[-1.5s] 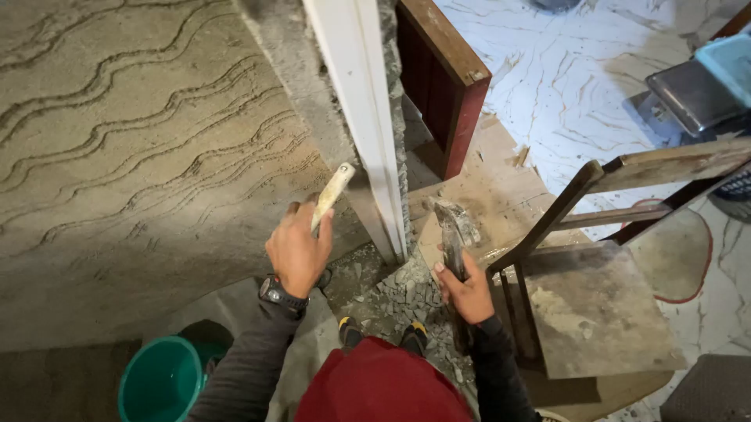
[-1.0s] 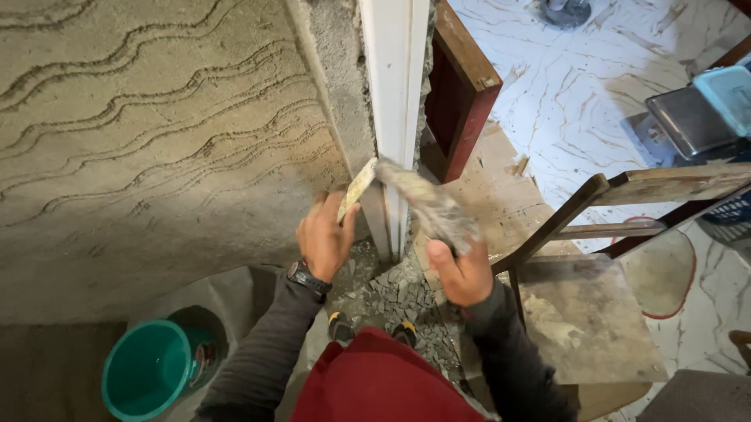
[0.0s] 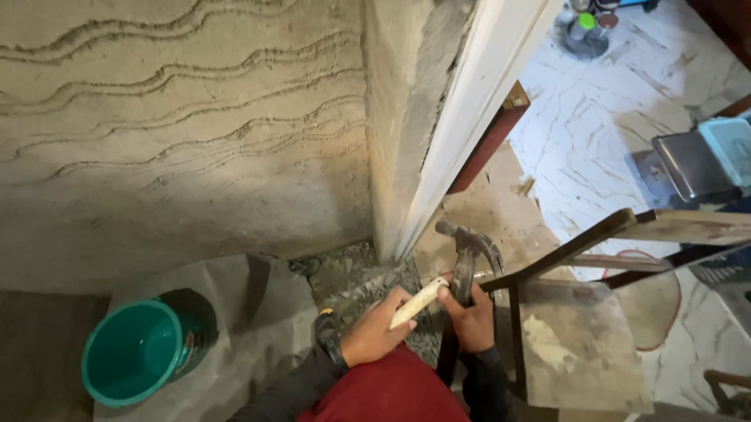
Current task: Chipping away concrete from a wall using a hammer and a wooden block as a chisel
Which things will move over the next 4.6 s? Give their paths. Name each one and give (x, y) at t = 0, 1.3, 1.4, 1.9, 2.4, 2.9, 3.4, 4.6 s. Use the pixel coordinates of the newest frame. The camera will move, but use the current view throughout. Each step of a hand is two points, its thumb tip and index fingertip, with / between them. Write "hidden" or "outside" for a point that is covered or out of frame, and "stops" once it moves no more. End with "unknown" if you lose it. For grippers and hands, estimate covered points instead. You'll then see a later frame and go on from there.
pale wooden block: (418, 302) (352, 213) (360, 211) (379, 235) (394, 226) (399, 220) (398, 219) (388, 253)
claw hammer: (462, 279) (403, 334) (401, 334) (393, 346) (408, 301) (410, 284) (392, 268) (413, 281)
left hand: (409, 326)/(411, 305) (339, 230)/(339, 207) (344, 230)/(348, 211) (360, 243)/(369, 220) (376, 240)/(381, 221) (382, 232)/(384, 215) (385, 233)/(383, 213) (372, 265)/(375, 250)
right hand: (441, 293)/(443, 281) (378, 339)/(391, 323) (377, 343)/(390, 328) (382, 343)/(368, 356) (411, 309)/(378, 323) (406, 283)/(379, 297) (401, 279)/(384, 262) (401, 286)/(403, 270)

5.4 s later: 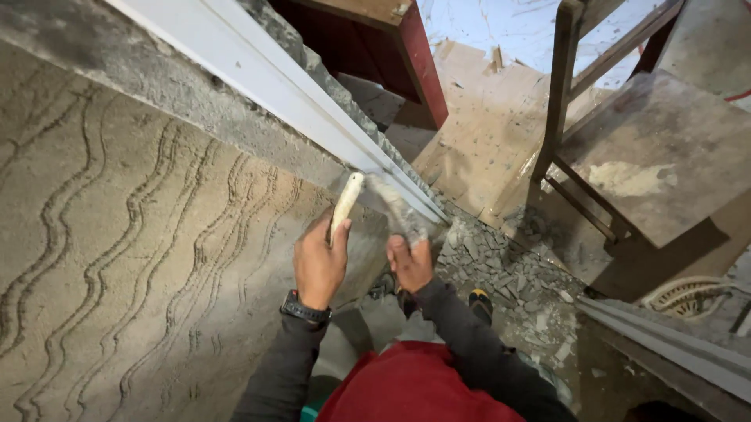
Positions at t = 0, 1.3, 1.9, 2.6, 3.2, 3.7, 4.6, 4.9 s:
pale wooden block: (346, 203) (344, 202) (313, 247) (290, 228) (293, 227) (342, 214) (348, 205) (346, 205)
claw hammer: (406, 231) (404, 221) (439, 245) (430, 265) (416, 282) (422, 262) (417, 248) (409, 240)
left hand: (347, 225)/(338, 211) (350, 227)/(343, 211) (316, 266)/(308, 249) (292, 245)/(277, 224) (299, 243)/(289, 226) (342, 235)/(332, 213) (347, 226)/(341, 208) (343, 224)/(342, 208)
right hand: (403, 233)/(387, 248) (403, 227)/(400, 253) (416, 253)/(431, 270) (420, 287)/(427, 289) (399, 303)/(417, 306) (400, 270)/(409, 281) (425, 248)/(407, 261) (409, 237)/(396, 261)

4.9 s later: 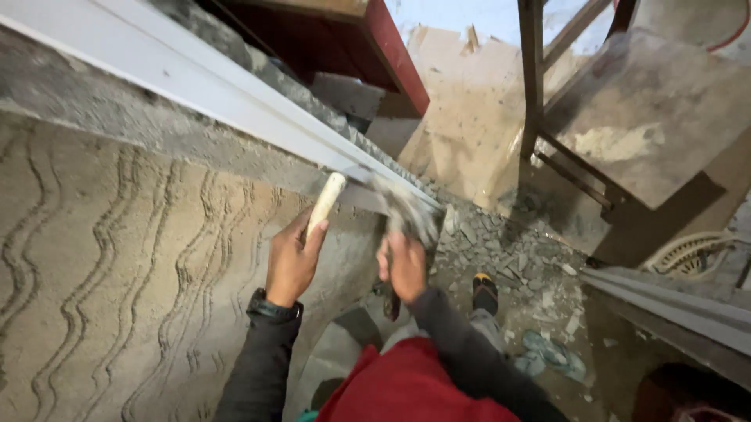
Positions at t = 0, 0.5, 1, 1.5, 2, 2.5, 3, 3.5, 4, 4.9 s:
pale wooden block: (325, 204) (325, 202) (369, 232) (322, 207) (321, 205) (312, 205) (379, 272) (373, 284) (334, 222) (338, 206)
claw hammer: (397, 234) (395, 240) (406, 233) (419, 242) (384, 220) (412, 228) (418, 240) (408, 253) (413, 227) (428, 260)
left hand: (323, 224)/(322, 207) (321, 219)/(318, 205) (352, 249)/(362, 242) (324, 228)/(318, 210) (320, 224)/(322, 214) (312, 226)/(309, 219) (373, 287)/(381, 282) (367, 301)/(383, 298) (328, 243)/(324, 223) (333, 223)/(332, 215)
right hand: (396, 231)/(385, 257) (375, 258)/(374, 254) (404, 241)/(395, 266) (414, 247)/(406, 265) (382, 216)/(375, 252) (405, 227)/(402, 246) (399, 253)/(406, 253) (387, 274)/(391, 255) (394, 235)/(396, 207) (392, 245)/(396, 259)

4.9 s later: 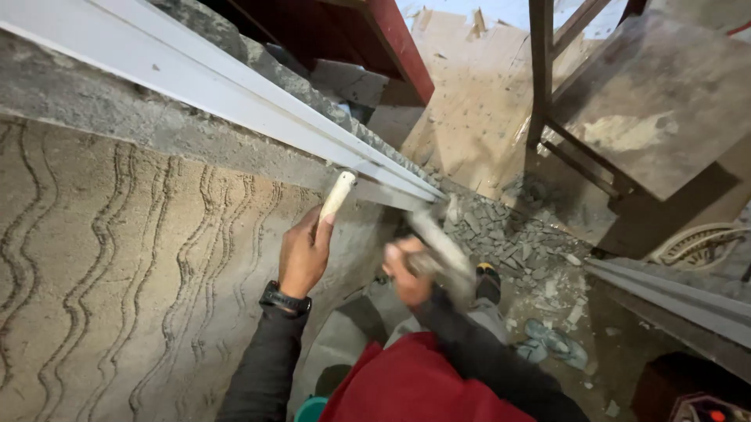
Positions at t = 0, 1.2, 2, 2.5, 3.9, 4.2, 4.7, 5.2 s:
pale wooden block: (336, 199) (327, 199) (324, 196) (317, 213) (333, 198) (325, 191) (362, 275) (318, 287)
claw hammer: (429, 256) (414, 234) (372, 209) (410, 227) (395, 227) (385, 210) (416, 242) (406, 248)
left hand: (330, 218)/(330, 209) (322, 220)/(323, 204) (319, 213)/(326, 208) (313, 237)/(313, 220) (331, 215)/(336, 229) (319, 210)/(328, 225) (354, 291)/(362, 286) (304, 303)/(310, 282)
right hand: (392, 240)/(396, 254) (397, 242)/(406, 261) (361, 226)/(366, 224) (393, 242)/(403, 255) (394, 229)/(382, 250) (384, 215)/(376, 245) (392, 239)/(393, 220) (385, 265)/(394, 255)

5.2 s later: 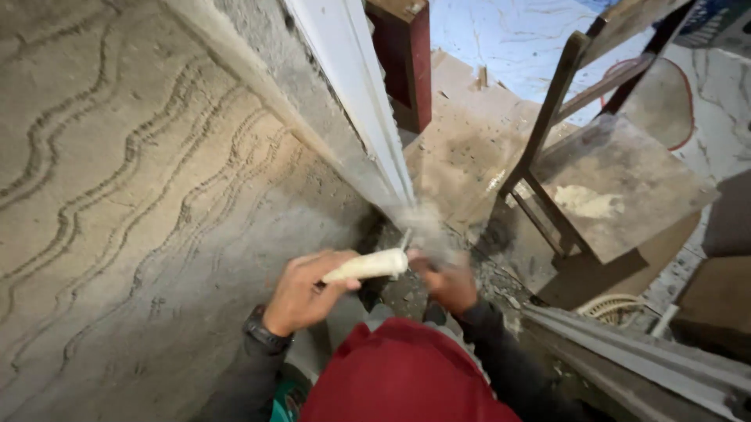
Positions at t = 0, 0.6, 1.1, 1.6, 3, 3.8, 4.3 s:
pale wooden block: (367, 266) (353, 226) (397, 255) (370, 209) (379, 198) (409, 258) (422, 270)
claw hammer: (432, 252) (428, 262) (439, 260) (444, 256) (438, 269) (418, 276) (451, 276)
left hand: (353, 278)/(358, 261) (348, 247)/(346, 228) (387, 268)/(389, 259) (360, 230)/(355, 216) (371, 215)/(367, 202) (390, 262)/(402, 256) (405, 282)/(417, 273)
right hand: (409, 264)/(419, 256) (409, 281)/(419, 281) (420, 266)/(430, 284) (424, 269)/(433, 264) (417, 258)/(423, 266) (405, 272)/(404, 278) (462, 270)/(439, 243)

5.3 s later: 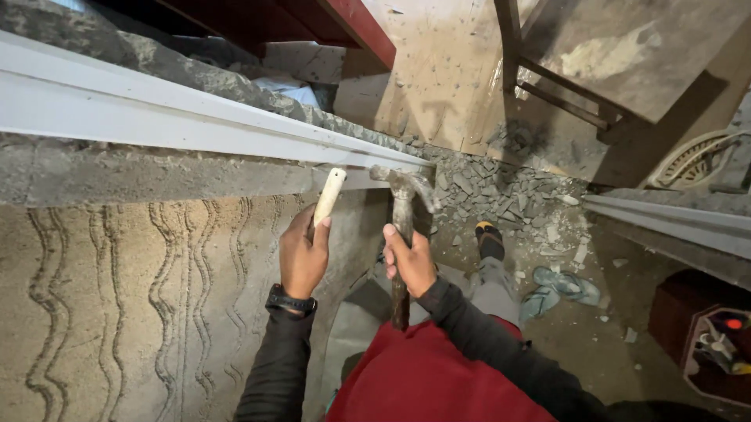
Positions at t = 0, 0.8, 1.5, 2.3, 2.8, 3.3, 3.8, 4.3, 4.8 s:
pale wooden block: (329, 198) (328, 197) (317, 229) (363, 231) (351, 222) (310, 193) (368, 237) (300, 193) (297, 190)
claw hammer: (402, 229) (382, 229) (359, 226) (434, 241) (435, 243) (426, 254) (391, 243) (405, 251) (367, 196)
left hand: (329, 220)/(322, 206) (327, 219)/(325, 207) (307, 224)/(312, 241) (357, 252)/(359, 263) (331, 205)/(353, 223) (314, 213)/(305, 198) (364, 229)/(374, 220) (300, 215)/(300, 198) (294, 213)/(310, 210)
right hand: (389, 225)/(389, 249) (362, 238)/(366, 258) (340, 243)/(350, 252) (412, 240)/(424, 270) (413, 243)/(424, 266) (401, 260)/(419, 282) (383, 249)/(389, 275) (405, 238)/(398, 270) (365, 201)/(382, 231)

